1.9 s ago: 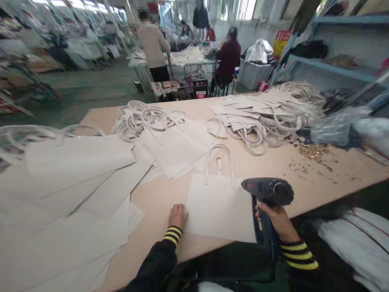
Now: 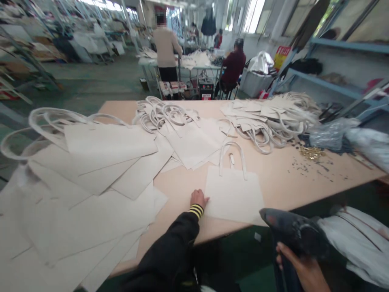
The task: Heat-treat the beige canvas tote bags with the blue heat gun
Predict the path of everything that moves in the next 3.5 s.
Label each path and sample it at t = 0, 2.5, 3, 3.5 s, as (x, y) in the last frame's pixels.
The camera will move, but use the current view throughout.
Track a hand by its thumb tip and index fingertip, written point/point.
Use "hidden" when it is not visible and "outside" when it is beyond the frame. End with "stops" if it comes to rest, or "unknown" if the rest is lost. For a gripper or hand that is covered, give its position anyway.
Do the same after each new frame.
blue heat gun: (294, 235) hidden (236, 168) (214, 171)
beige tote bag panel: (191, 144) (202, 152) (207, 167) (215, 191)
left hand: (208, 199)/(202, 194) (196, 174)/(195, 173) unknown

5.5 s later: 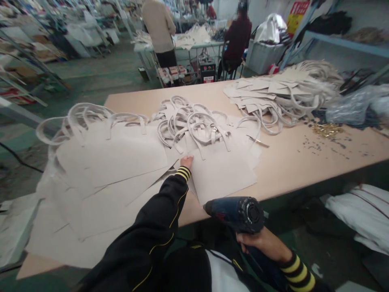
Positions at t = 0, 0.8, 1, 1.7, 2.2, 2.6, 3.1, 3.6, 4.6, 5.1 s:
blue heat gun: (236, 214) (264, 170) (235, 153) (223, 138) (252, 144) (257, 143) (264, 145) (272, 139) (237, 206) (275, 172)
beige tote bag panel: hidden (209, 166) (209, 166) (218, 162) (218, 163) (224, 161) (225, 160) (222, 162) (216, 163) (163, 153)
right hand: (239, 236)/(241, 243) (254, 181)/(251, 182) (230, 165)/(229, 168) (223, 152)/(222, 155) (245, 155)/(245, 159) (252, 154)/(250, 157) (258, 156)/(256, 161) (262, 149)/(261, 155) (235, 227)/(234, 232) (265, 183)/(261, 184)

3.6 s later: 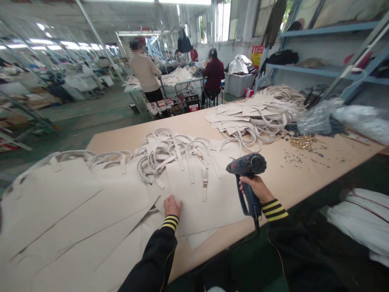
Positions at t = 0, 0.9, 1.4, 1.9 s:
blue heat gun: (246, 167) (219, 256) (251, 208) (203, 158)
beige tote bag panel: (201, 200) (191, 204) (131, 204) (60, 204)
left hand: (180, 199)/(174, 195) (186, 184)/(187, 186) unknown
right hand: (239, 179)/(240, 184) (216, 290)/outside (242, 223)/(241, 222) (200, 169)/(201, 174)

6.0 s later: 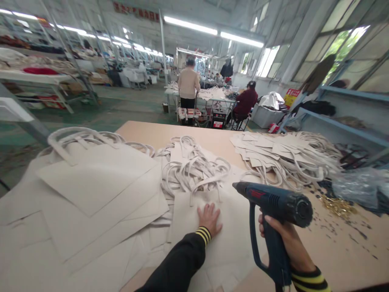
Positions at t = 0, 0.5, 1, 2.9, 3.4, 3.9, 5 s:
blue heat gun: (275, 205) (255, 209) (259, 215) (301, 241) (307, 244) (256, 228) (292, 205)
beige tote bag panel: (210, 227) (219, 228) (219, 235) hidden hidden hidden (100, 172)
beige tote bag panel: hidden hidden hidden hidden (262, 261) (262, 261) (274, 243)
left hand: (221, 224)/(219, 210) (223, 239)/(223, 223) (190, 236)/(185, 225) unknown
right hand: (264, 216)/(259, 211) (255, 228)/(250, 232) (255, 231)/(251, 235) (291, 251)/(286, 255) (293, 255)/(287, 259) (255, 250)/(253, 254) (280, 208)/(278, 214)

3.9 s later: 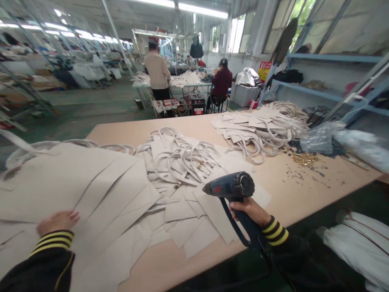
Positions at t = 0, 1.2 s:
blue heat gun: (231, 187) (262, 164)
beige tote bag panel: (225, 209) (238, 193)
right hand: (231, 203)/(231, 207) (252, 169)/(252, 174)

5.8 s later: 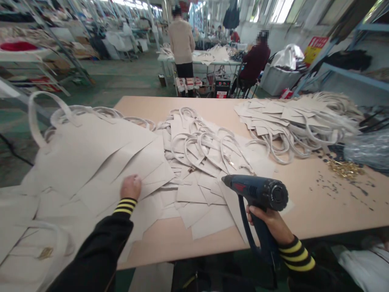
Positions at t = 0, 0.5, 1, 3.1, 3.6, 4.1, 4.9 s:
blue heat gun: (257, 192) (286, 190) (292, 178) (298, 198) (253, 184) (281, 164) (270, 158)
beige tote bag panel: (246, 207) (252, 205) (265, 200) hidden (124, 131) stops
left hand: (143, 181)/(141, 178) (224, 198)/(222, 198) (226, 197)/(225, 201) unknown
right hand: (251, 207)/(249, 211) (277, 200)/(274, 206) (284, 186)/(280, 191) (282, 204)/(277, 201) (251, 200)/(251, 208) (273, 175)/(270, 179) (262, 168)/(260, 174)

